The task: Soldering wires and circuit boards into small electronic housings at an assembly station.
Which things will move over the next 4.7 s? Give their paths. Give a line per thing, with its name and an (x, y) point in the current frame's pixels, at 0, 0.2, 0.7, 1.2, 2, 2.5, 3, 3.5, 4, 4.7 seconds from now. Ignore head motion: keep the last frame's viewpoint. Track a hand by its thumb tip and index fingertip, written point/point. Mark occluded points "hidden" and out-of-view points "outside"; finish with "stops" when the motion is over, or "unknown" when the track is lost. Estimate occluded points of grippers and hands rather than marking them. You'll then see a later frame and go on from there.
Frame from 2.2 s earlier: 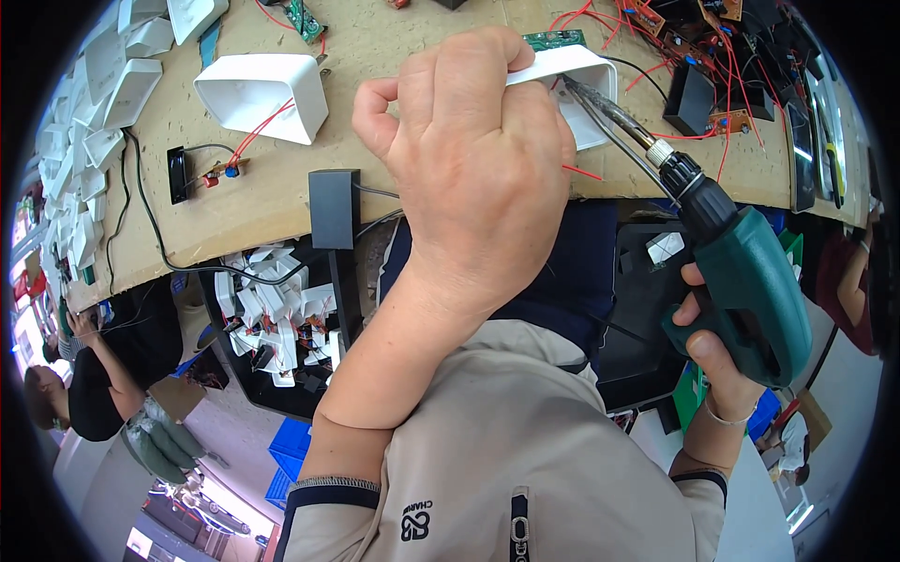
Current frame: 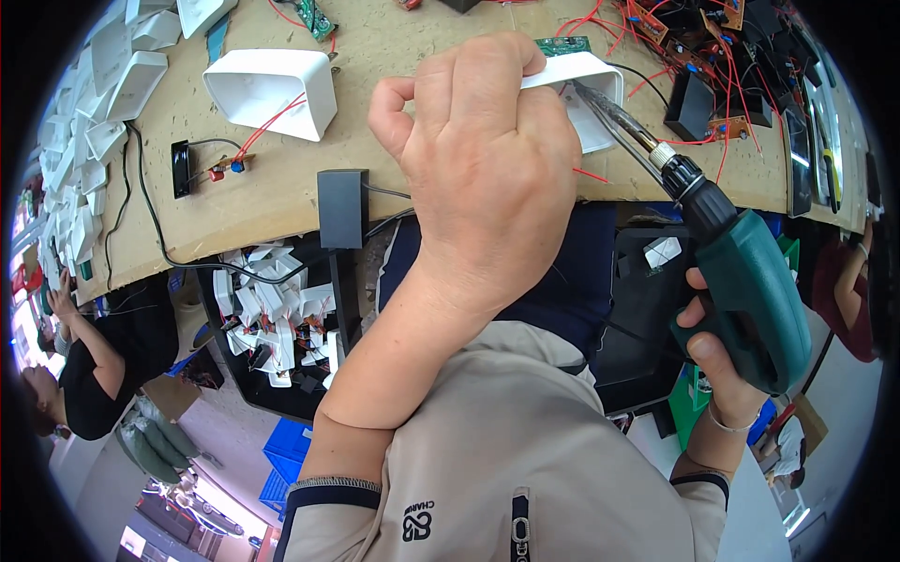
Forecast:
green soldering gun: (738, 277) (739, 282) (752, 310) (777, 294) (710, 181) (709, 160) (786, 285) (744, 328) (727, 304) (727, 290)
black module wired to brown circuit board: (343, 208) (343, 208) (343, 208) (343, 208) (343, 208) (344, 212) (344, 214) (365, 244) hidden hidden
left hand: (534, 105)/(533, 101) (535, 104)/(534, 100) (536, 104)/(535, 100) (538, 102)/(533, 97) (541, 116)/(539, 100) (553, 150)/(568, 138) (546, 132)/(550, 126) (544, 120)/(545, 113) stops
right hand: (684, 346)/(730, 253) (686, 348)/(730, 255) (695, 373)/(730, 279) (731, 367)/(739, 262) (717, 258)/(631, 133) (719, 216)/(631, 107) (754, 358)/(711, 237) (696, 391)/(712, 301) (678, 367)/(703, 282) (677, 351)/(716, 264)

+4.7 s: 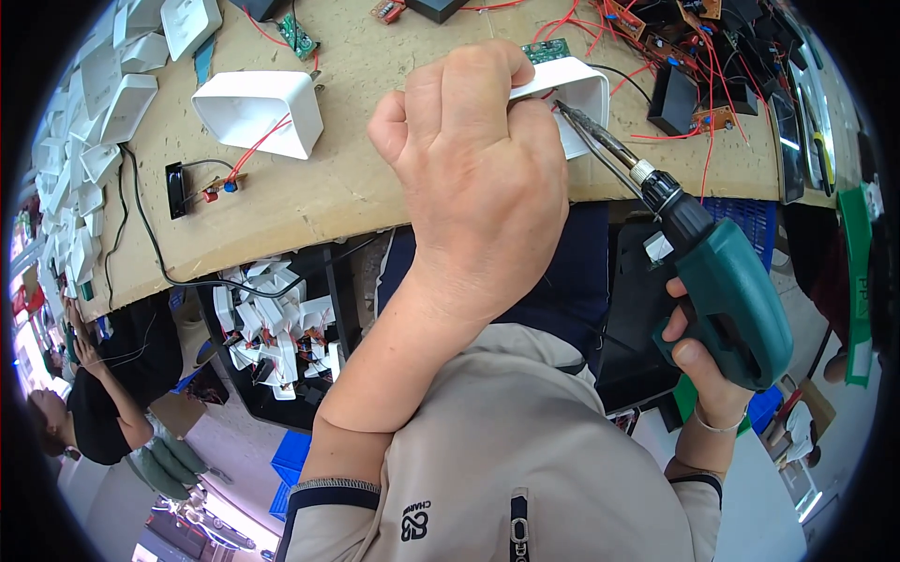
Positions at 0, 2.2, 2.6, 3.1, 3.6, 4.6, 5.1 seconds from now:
green soldering gun: (720, 281) (723, 291) (769, 311) (718, 184) (705, 164) stops
left hand: (530, 122)/(527, 114) (533, 123)/(530, 115) (538, 118)/(536, 109) (528, 126)/(524, 119) (529, 127)/(519, 132) (527, 120)/(518, 123) (523, 127)/(525, 116)
right hand: (672, 346)/(709, 256) (672, 360)/(706, 273) (718, 377)/(719, 283) (718, 266)/(655, 131) (716, 235)/(643, 106) stops

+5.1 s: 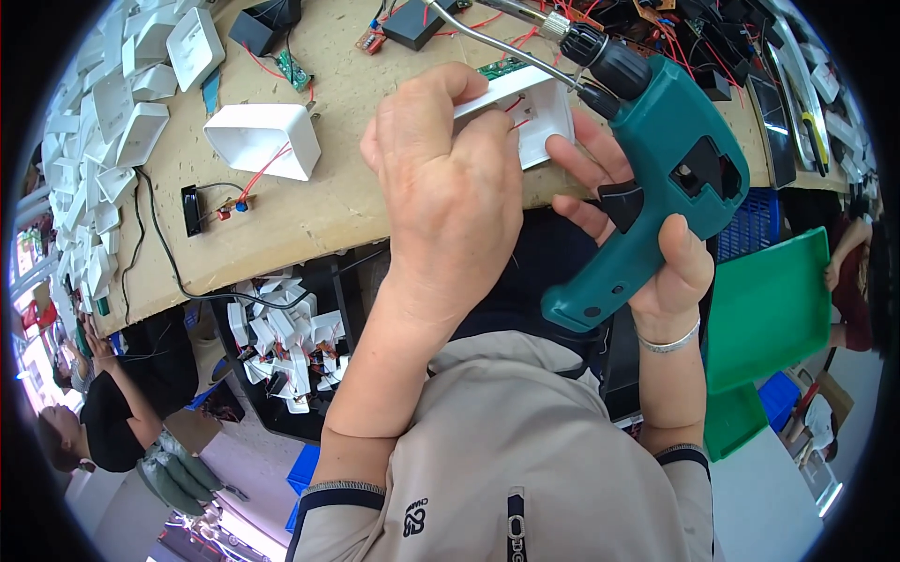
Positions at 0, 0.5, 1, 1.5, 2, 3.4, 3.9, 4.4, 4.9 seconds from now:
green soldering gun: (672, 155) (670, 158) (667, 159) (751, 312) (715, 312) (698, 279) (698, 282) (726, 302) (736, 300)
right hand: (680, 215)/(614, 108) (680, 210)/(616, 111) (679, 217)/(612, 113) (716, 398)/(700, 290) (677, 380)/(675, 302) (655, 340)/(665, 275) (656, 349)/(665, 278) (681, 373)/(686, 283) (689, 385)/(698, 277)

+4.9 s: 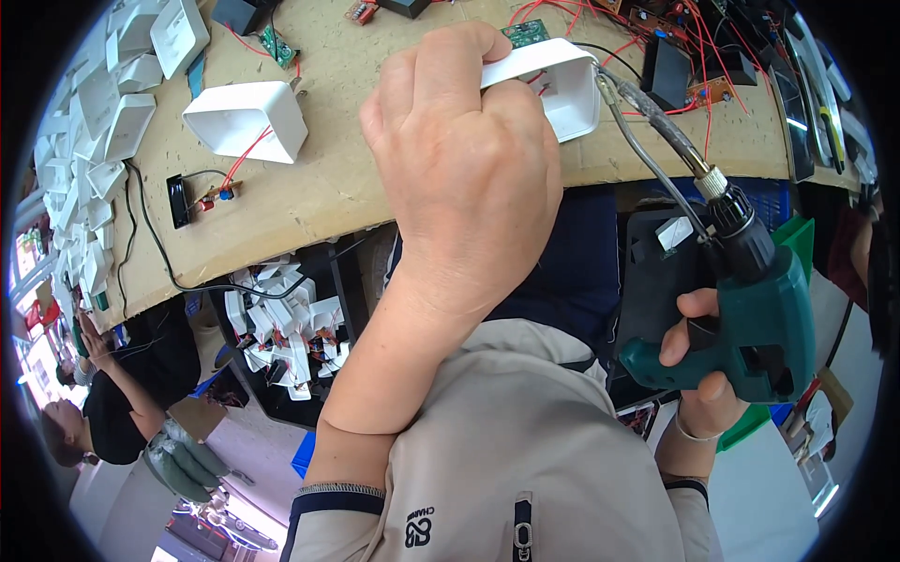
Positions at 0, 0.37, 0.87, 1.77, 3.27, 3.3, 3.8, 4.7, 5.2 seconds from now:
green soldering gun: (759, 302) (762, 304) (766, 295) (700, 159) (767, 245) (772, 236) (768, 187) (714, 218) (427, 91)
white plastic housing: (539, 93) (537, 92) (531, 89) (501, 86) (252, 238) (255, 255) (285, 402) hidden hidden
black module wired to brown circuit board: hidden hidden hidden (505, 188) (312, 340) (310, 353) (312, 418) hidden hidden
black module wired to brown circuit board: (179, 200) (179, 200) (179, 200) (179, 200) (179, 200) (179, 200) (179, 200) (181, 199) (203, 199)
left hand: (515, 107)/(514, 97) (514, 107)/(514, 95) (514, 96)/(512, 89) (497, 97)/(478, 78) (199, 260)/(229, 162) (203, 275)/(231, 185) (280, 403)/(282, 396) (259, 167)/(250, 147) (311, 150)/(303, 136)
right hand: (707, 393)/(719, 273) (713, 393)/(725, 269) (731, 376)/(723, 261) (743, 240)/(629, 90) (762, 342)/(698, 149) (770, 342)/(714, 153) (783, 275)/(714, 118) (718, 321)/(628, 143) (434, 126)/(386, 60)

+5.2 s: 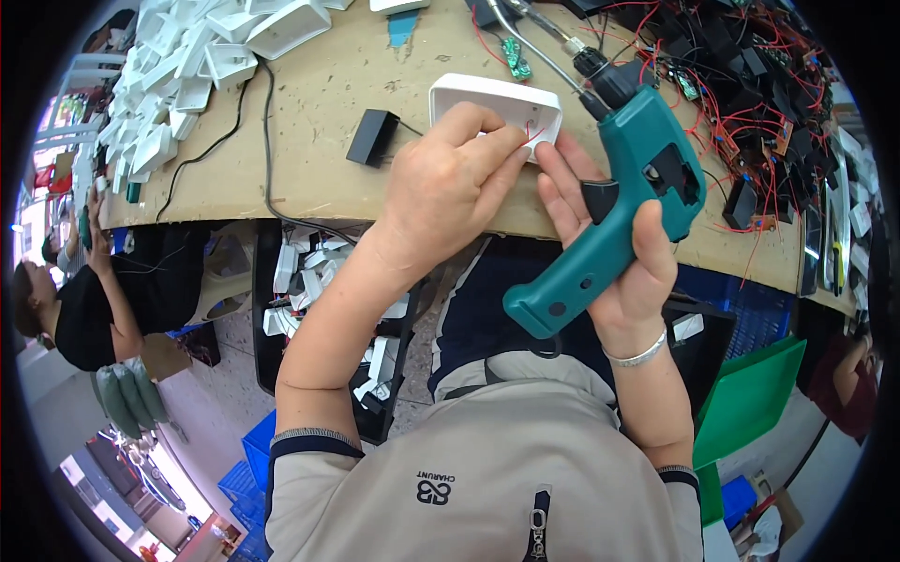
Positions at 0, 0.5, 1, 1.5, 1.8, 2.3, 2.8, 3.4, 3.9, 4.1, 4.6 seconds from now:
green soldering gun: (643, 169) (689, 185) (701, 192) (714, 201) (748, 304) (704, 325) (692, 294) (694, 287) stops
white plastic housing: (495, 115) (550, 127) (552, 128) (560, 127) (563, 127) (565, 128) (571, 130) stops
black module wired to brown circuit board: (373, 138) (408, 151) stops
left hand: (520, 156)/(519, 142) (557, 186)/(582, 162) (551, 174)/(566, 158) (561, 133)/(561, 124) (559, 133)/(559, 123) (559, 136)/(558, 127) (557, 123)/(564, 120) stops
right hand: (665, 197)/(601, 125) (703, 212)/(647, 144) unknown

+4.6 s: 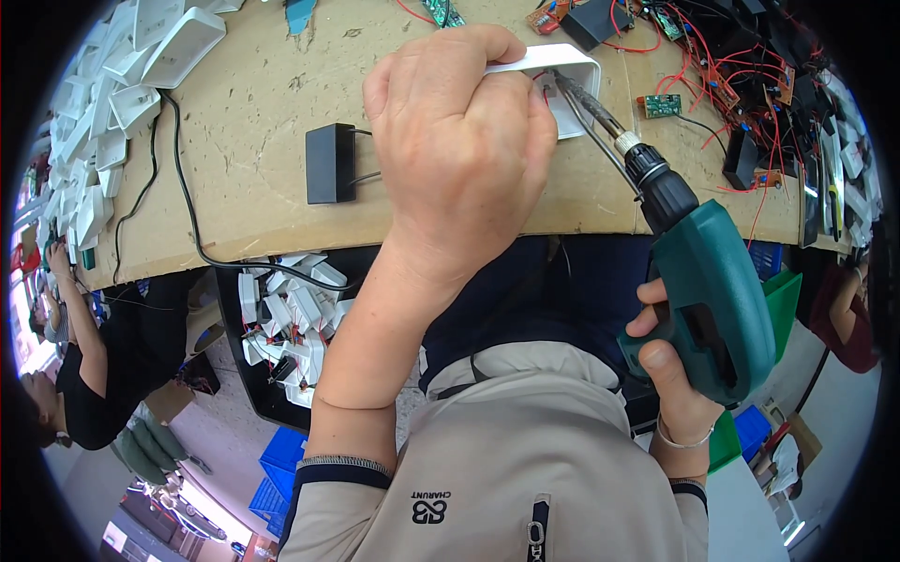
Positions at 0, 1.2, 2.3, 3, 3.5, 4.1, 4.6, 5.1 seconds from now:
green soldering gun: (705, 277) (743, 318) (751, 310) (773, 305) (780, 324) (800, 316) (686, 192) (669, 168)
white plastic housing: (534, 91) (523, 80) (304, 403) hidden hidden hidden hidden hidden
white plastic housing: outside outside outside outside (564, 142) (552, 142) stops
green circuit board wired to black module: (443, 13) (443, 13) (443, 13) (443, 13) (443, 13) outside (448, 160) (444, 213)
left hand: (513, 90)/(517, 83) (513, 72)/(514, 64) (280, 399)/(279, 403) outside (513, 108)/(524, 62) (370, 7)/outside (438, 156)/(438, 128) (420, 203)/(434, 188)
right hand: (637, 347)/(665, 280) (692, 391)/(693, 295) (713, 372)/(728, 263) (740, 346)/(751, 263) (744, 368)/(758, 280) (774, 384)/(765, 257) (749, 291)/(586, 108) (712, 258)/(548, 149)

